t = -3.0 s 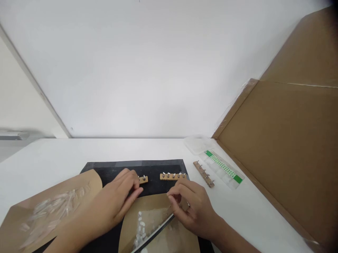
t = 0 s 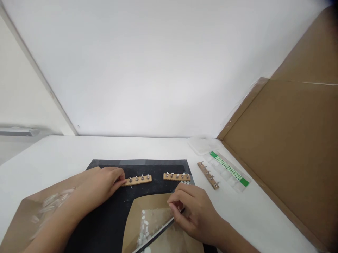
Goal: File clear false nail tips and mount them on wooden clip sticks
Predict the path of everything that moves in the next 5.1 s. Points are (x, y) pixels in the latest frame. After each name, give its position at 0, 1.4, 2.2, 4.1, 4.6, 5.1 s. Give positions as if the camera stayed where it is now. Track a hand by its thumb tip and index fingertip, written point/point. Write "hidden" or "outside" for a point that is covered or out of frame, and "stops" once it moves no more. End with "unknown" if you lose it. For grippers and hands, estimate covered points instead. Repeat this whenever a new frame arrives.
left hand: (124, 178)/(121, 185) (122, 182)/(119, 187) (122, 174)/(121, 177) (157, 217)/(156, 222) unknown
right hand: (174, 204)/(172, 208) (173, 204)/(172, 209) (200, 163)/(200, 168) (231, 152)/(226, 157) (219, 167)/(226, 177) (221, 172)/(226, 181)

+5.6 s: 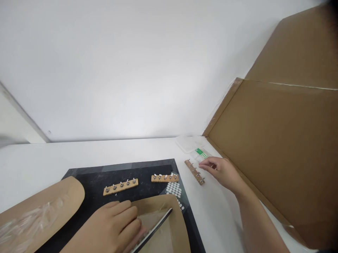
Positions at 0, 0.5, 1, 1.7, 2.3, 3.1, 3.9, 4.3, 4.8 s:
small brown paper tray with nail file: (153, 228) (153, 228) (153, 228) (148, 229) (164, 189) (164, 142) (161, 147) stops
left hand: (143, 222)/(133, 237) (138, 214)/(136, 222) (125, 197)/(116, 211) (109, 186)/(105, 202) (96, 186)/(99, 203) (115, 208)/(129, 210) (121, 220)/(137, 222) (122, 220)/(141, 220) (121, 224)/(139, 220)
right hand: (200, 164)/(200, 167) (195, 165)/(195, 170) (176, 180)/(177, 192) (169, 206)/(165, 205) (184, 169)/(181, 175) (173, 147)/(175, 145) (200, 149)/(195, 150) (198, 177)/(197, 165) (199, 180)/(202, 178)

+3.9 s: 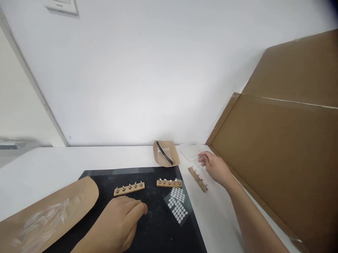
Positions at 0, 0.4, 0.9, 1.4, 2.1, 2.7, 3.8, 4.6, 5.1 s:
wooden stick with metal nail holders: (198, 179) (198, 179) (199, 180) (212, 192) (159, 243) (154, 241) (151, 216) stops
small metal nail tip holder: hidden hidden hidden hidden (160, 252) (151, 252) (145, 216) hidden hidden
left hand: (132, 215)/(146, 217) (133, 214)/(149, 215) (134, 215)/(149, 212) (138, 220)/(154, 215) outside/(155, 245) outside/(153, 238) (137, 224)/(146, 211) (151, 211)/(151, 218) (150, 211)/(150, 218)
right hand: (202, 157)/(198, 158) (201, 184)/(200, 172) (202, 187)/(206, 186) (214, 202)/(216, 201) outside/(168, 252) outside (171, 201)/(162, 200) (165, 217)/(167, 219) (165, 215)/(162, 214)

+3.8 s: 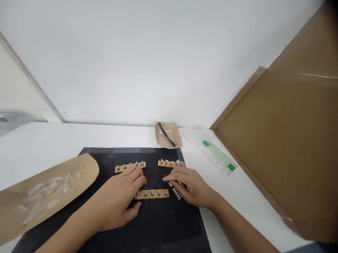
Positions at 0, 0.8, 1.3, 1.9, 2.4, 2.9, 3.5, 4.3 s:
small metal nail tip holder: (146, 193) hidden hidden (147, 193) (146, 193) (145, 194) (147, 192) (156, 184)
left hand: (138, 199)/(147, 189) (153, 190)/(152, 196) (151, 190)/(152, 196) (151, 192)/(151, 197) (145, 196)/(151, 191) (142, 199)/(152, 179) (143, 193)/(149, 193) (150, 187)/(156, 188)
right hand: (173, 181)/(164, 180) (166, 195)/(168, 197) (166, 194)/(164, 192) (163, 198)/(159, 195) (159, 201)/(153, 195) (155, 206)/(147, 195) (157, 199)/(147, 194) (159, 198)/(157, 185)

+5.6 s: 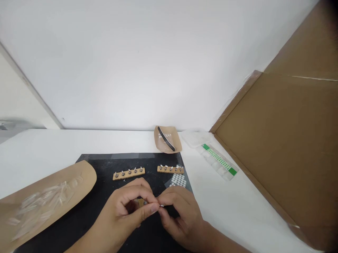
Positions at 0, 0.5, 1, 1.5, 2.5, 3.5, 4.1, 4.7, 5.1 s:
small metal nail tip holder: (162, 206) (160, 207) (160, 200) (159, 201) (164, 198) (160, 202) (159, 209) (158, 206) (160, 205)
left hand: (158, 204)/(157, 212) (159, 202)/(155, 214) (159, 197)/(157, 208) (156, 200)/(158, 205) (153, 201)/(152, 211) (157, 205)/(158, 208) (157, 213)/(156, 219) (150, 204)/(148, 217) (157, 207)/(156, 212)
right hand: (161, 206)/(157, 206) (166, 205)/(159, 203) (167, 201)/(162, 198) (168, 202)/(162, 202) (165, 196)/(164, 197) (165, 204)/(164, 203) (163, 209)/(160, 211) (162, 208)/(159, 206) (164, 205)/(162, 206)

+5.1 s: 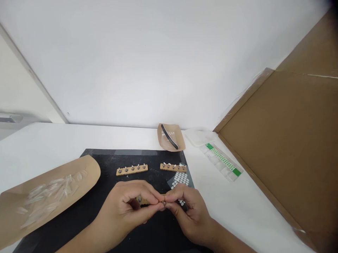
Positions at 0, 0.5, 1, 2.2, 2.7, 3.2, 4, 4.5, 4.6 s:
small metal nail tip holder: (164, 202) (162, 205) (162, 220) (182, 176) (180, 179) (179, 178) (167, 208) (159, 209) (156, 204)
left hand: (161, 205)/(160, 210) (156, 203)/(150, 216) (152, 194)/(144, 205) (167, 148)/(165, 144) (171, 137)/(170, 133) (172, 137)/(172, 132) (152, 206)/(163, 200) (157, 212)/(167, 206) (154, 207)/(162, 203)
right hand: (168, 203)/(166, 204) (167, 204)/(165, 207) (167, 209)/(166, 218) (187, 176)/(182, 177) (186, 178)/(181, 179) (185, 177)/(180, 177) (163, 210)/(164, 209) (153, 219)/(159, 208) (152, 226)/(158, 201)

